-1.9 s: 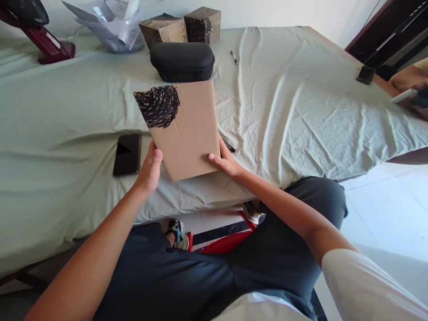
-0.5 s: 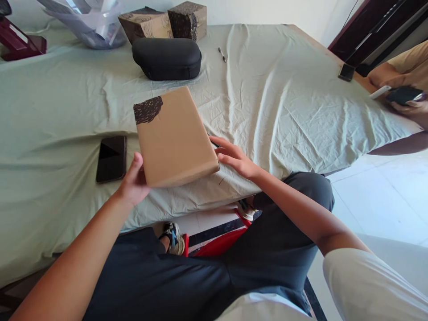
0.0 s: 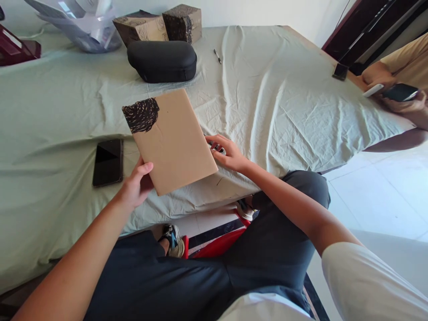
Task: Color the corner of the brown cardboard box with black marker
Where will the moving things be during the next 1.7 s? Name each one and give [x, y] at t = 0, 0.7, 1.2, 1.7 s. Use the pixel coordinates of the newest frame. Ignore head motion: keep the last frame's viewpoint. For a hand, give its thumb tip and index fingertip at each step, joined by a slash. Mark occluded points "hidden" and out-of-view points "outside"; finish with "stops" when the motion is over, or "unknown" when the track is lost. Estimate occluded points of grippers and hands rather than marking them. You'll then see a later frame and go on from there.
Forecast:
brown cardboard box with black-colored corner: [172, 140] [168, 128] [176, 125] [178, 126]
left hand: [153, 160]/[164, 149] [142, 155]/[156, 154] [162, 164]/[167, 157] [138, 155]/[111, 145]
right hand: [210, 152]/[200, 141] [214, 152]/[202, 131] [213, 167]/[207, 124] [212, 168]/[208, 126]

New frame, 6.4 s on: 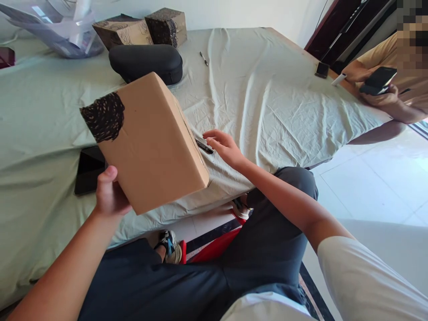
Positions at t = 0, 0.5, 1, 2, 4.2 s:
brown cardboard box with black-colored corner: hidden [160, 149] [165, 134] [170, 132] [172, 135]
right hand: [203, 137]/[201, 138] [198, 151]/[196, 142] [203, 143]/[199, 139] [203, 171]/[203, 122] [202, 172]/[204, 123]

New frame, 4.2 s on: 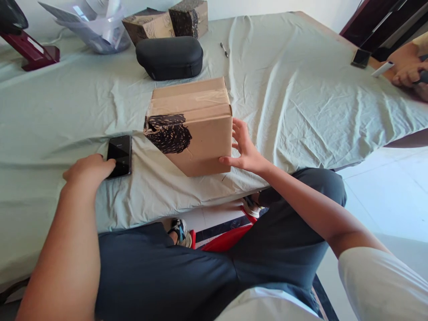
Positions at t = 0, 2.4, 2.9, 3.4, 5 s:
brown cardboard box with black-colored corner: [192, 127] [190, 149] [187, 162] [188, 160] [182, 137]
left hand: [118, 162]/[105, 165] [170, 160]/[176, 155] [143, 170]/[139, 156] [125, 164]/[103, 156] [157, 155]/[163, 159]
right hand: [220, 166]/[223, 116] [220, 140]/[208, 144] [210, 154]/[210, 147] [211, 155]/[211, 146] [216, 153]/[210, 125]

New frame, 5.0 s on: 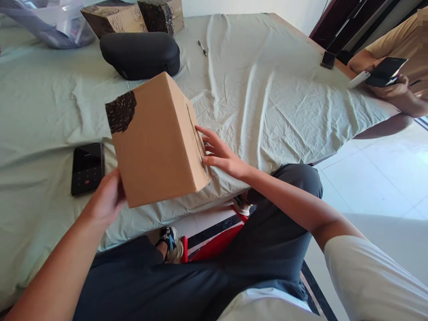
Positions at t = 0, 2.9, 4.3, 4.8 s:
brown cardboard box with black-colored corner: [159, 143] hidden [176, 152] [177, 152]
black marker pen: hidden [222, 142] [204, 154] [211, 155]
right hand: [197, 159]/[191, 128] [221, 147]/[221, 150] [167, 144]/[159, 139] [177, 147]/[172, 143]

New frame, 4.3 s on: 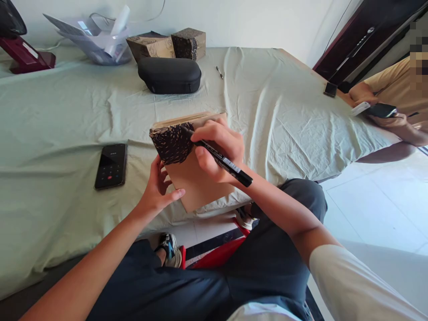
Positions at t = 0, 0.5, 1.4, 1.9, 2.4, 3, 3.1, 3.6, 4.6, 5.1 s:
brown cardboard box with black-colored corner: [193, 159] [193, 159] [193, 159] [193, 159] [194, 157] [154, 142] [155, 142] [153, 141] [153, 136] [170, 143]
black marker pen: [223, 161] [225, 163] [221, 165] [223, 172] [190, 184] [231, 156] [231, 157] [220, 153] [236, 159] hidden
left hand: [183, 192]/[169, 160] [184, 192]/[170, 159] [185, 192]/[170, 159] [185, 191]/[170, 160] [184, 190]/[171, 160] [161, 191]/[133, 155] [161, 192]/[134, 159] [160, 192]/[135, 161] [150, 179]/[138, 153] unknown
right hand: [197, 150]/[190, 145] [198, 153]/[195, 150] [199, 154]/[198, 152] [199, 163]/[200, 161] [176, 183]/[166, 179] [228, 158]/[227, 148] [230, 161]/[224, 153] [224, 156]/[216, 152] [211, 161]/[196, 145] unknown

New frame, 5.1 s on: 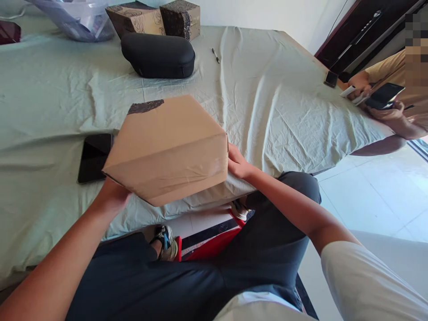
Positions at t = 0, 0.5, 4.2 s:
brown cardboard box with black-colored corner: [159, 133] [177, 141] [187, 141]

